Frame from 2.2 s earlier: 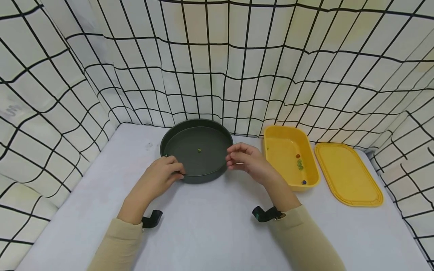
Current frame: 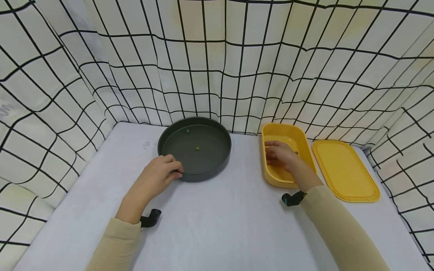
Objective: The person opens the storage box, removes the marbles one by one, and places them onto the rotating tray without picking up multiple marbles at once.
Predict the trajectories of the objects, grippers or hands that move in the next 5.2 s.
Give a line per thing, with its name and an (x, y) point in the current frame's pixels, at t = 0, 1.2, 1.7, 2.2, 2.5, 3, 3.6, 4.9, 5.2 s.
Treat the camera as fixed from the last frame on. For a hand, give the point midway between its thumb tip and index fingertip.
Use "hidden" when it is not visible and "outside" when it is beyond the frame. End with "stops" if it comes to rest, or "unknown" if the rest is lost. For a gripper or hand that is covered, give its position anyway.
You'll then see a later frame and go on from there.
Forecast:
yellow-green glass marble: hidden hidden (247, 149) (234, 152) (226, 152) (214, 154) (204, 154) hidden hidden
right hand: (256, 147) (251, 141) (237, 143) (223, 145) (215, 146) (204, 149) (195, 148) (190, 164) (189, 165)

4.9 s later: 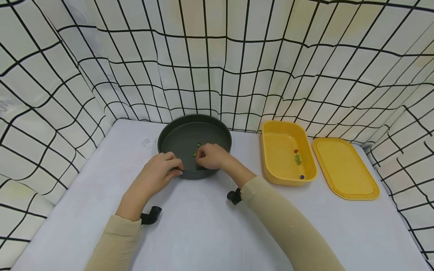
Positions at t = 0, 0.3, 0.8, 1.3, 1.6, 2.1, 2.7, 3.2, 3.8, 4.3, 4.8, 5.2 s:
right hand: (190, 161) (190, 162) (204, 143) (248, 142) (262, 142) (276, 143) (278, 164) (277, 170) (277, 173) (262, 171) stops

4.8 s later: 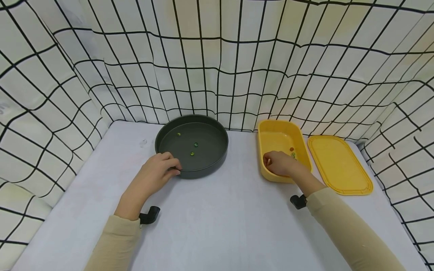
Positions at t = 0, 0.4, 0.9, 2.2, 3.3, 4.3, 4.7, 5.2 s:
right hand: (258, 167) (258, 167) (257, 156) (240, 151) (218, 150) (204, 148) (196, 150) (190, 152)

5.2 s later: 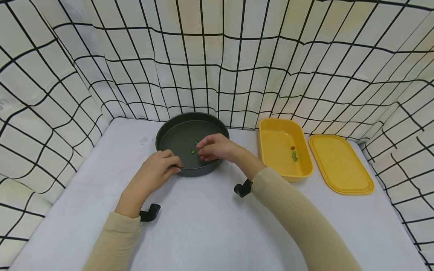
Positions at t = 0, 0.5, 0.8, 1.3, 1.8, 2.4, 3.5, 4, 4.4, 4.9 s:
right hand: (191, 150) (191, 153) (191, 155) (191, 159) (191, 161) (192, 153) (250, 140) (262, 145) (264, 152) (260, 162)

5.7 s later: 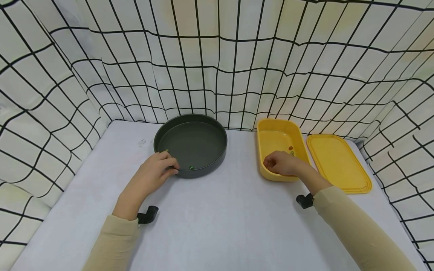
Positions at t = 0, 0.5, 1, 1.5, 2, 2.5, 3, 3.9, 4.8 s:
yellow-green glass marble: hidden hidden (266, 145) (257, 144) (244, 143) hidden hidden hidden hidden
right hand: (258, 169) (259, 164) (259, 143) (249, 141) (236, 141) (223, 143) (213, 144) (196, 146) (188, 151)

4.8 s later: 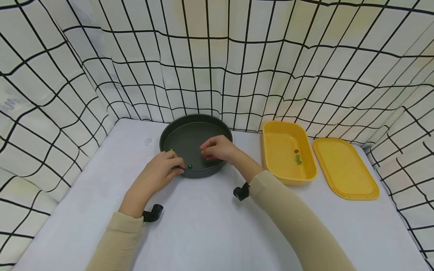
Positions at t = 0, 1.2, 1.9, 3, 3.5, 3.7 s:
right hand: (194, 151) (194, 152) (216, 144) (260, 147) (267, 154) (266, 158)

